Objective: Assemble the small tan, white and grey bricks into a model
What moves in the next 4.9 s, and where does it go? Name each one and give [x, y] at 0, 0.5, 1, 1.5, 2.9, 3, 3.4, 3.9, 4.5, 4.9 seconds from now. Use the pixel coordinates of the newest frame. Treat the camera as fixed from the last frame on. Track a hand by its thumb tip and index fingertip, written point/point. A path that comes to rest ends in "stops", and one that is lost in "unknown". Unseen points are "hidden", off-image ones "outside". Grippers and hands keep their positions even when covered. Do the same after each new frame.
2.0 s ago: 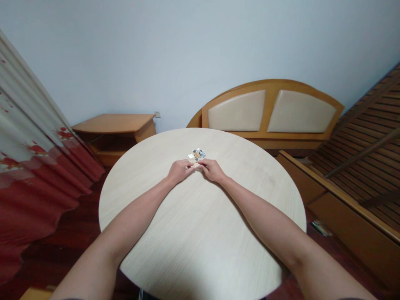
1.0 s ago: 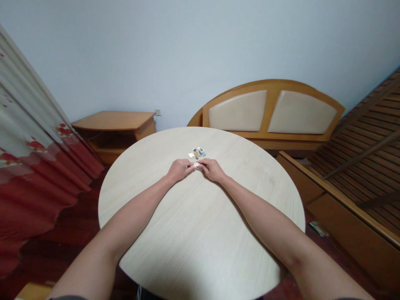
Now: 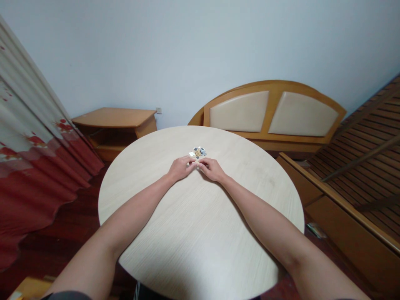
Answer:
left hand: [196, 164]/[197, 163] [196, 165]/[197, 163] [196, 165]/[199, 162] [197, 165]/[199, 162] [190, 165]/[188, 166] [190, 165]/[188, 165] [190, 164]/[190, 166] [191, 166]/[193, 164] stops

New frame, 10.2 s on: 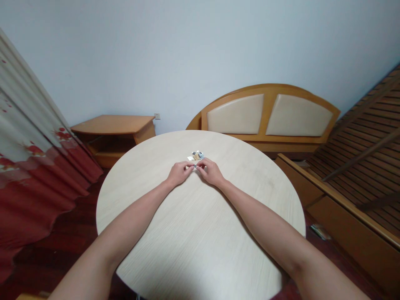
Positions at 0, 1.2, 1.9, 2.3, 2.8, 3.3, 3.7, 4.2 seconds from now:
small dark grey brick: [196, 167] [204, 167] [203, 165] [203, 165] [203, 165] [203, 165] [203, 165] hidden
small light grey brick: hidden hidden [204, 158] [203, 158] [205, 158] [213, 164] [202, 169] [194, 171]
right hand: [197, 167]/[197, 169] [206, 166]/[206, 168] [209, 165]/[204, 157] [208, 168]/[204, 157] [209, 166]/[205, 157] [218, 168]/[212, 167] [204, 167]/[200, 164] [193, 170]/[195, 173]

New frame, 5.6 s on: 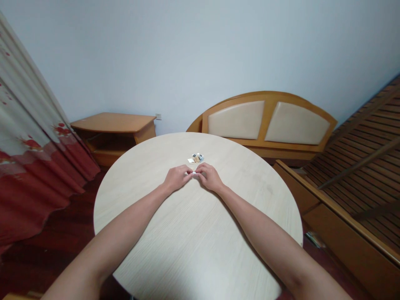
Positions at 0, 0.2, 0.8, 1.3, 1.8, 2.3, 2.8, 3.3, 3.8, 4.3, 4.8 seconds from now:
left hand: [193, 174]/[193, 174] [193, 175]/[193, 174] [192, 174]/[192, 173] [192, 174]/[192, 173] [191, 174]/[193, 173] [192, 173]/[193, 172] [193, 173]/[194, 173] [193, 175]/[193, 174] [187, 178]/[190, 177] stops
right hand: [196, 173]/[194, 174] [195, 173]/[194, 175] [196, 173]/[196, 174] [196, 173]/[195, 174] [195, 173]/[195, 174] [196, 171]/[196, 175] [197, 171]/[197, 175] [195, 175]/[195, 176] [209, 163]/[205, 166] [208, 165]/[204, 164] [204, 167]/[202, 158]

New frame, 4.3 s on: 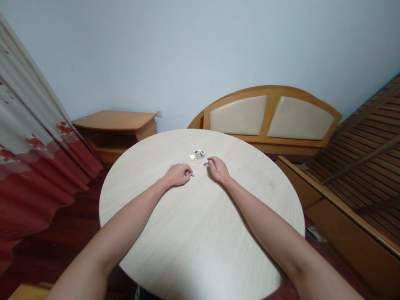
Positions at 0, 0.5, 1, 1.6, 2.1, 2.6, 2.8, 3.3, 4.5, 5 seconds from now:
small grey-white brick: [206, 156] [205, 156] [210, 158] [214, 164] [199, 167] stops
left hand: [187, 176]/[192, 175] [187, 175]/[192, 174] [187, 171]/[192, 172] [186, 171]/[192, 171] [195, 171]/[196, 168] stops
right hand: [210, 161]/[206, 160] [206, 162]/[203, 154] [214, 163]/[210, 157] [219, 167]/[213, 162] [202, 169]/[197, 166] [200, 170]/[197, 167] [200, 170]/[197, 168] stops

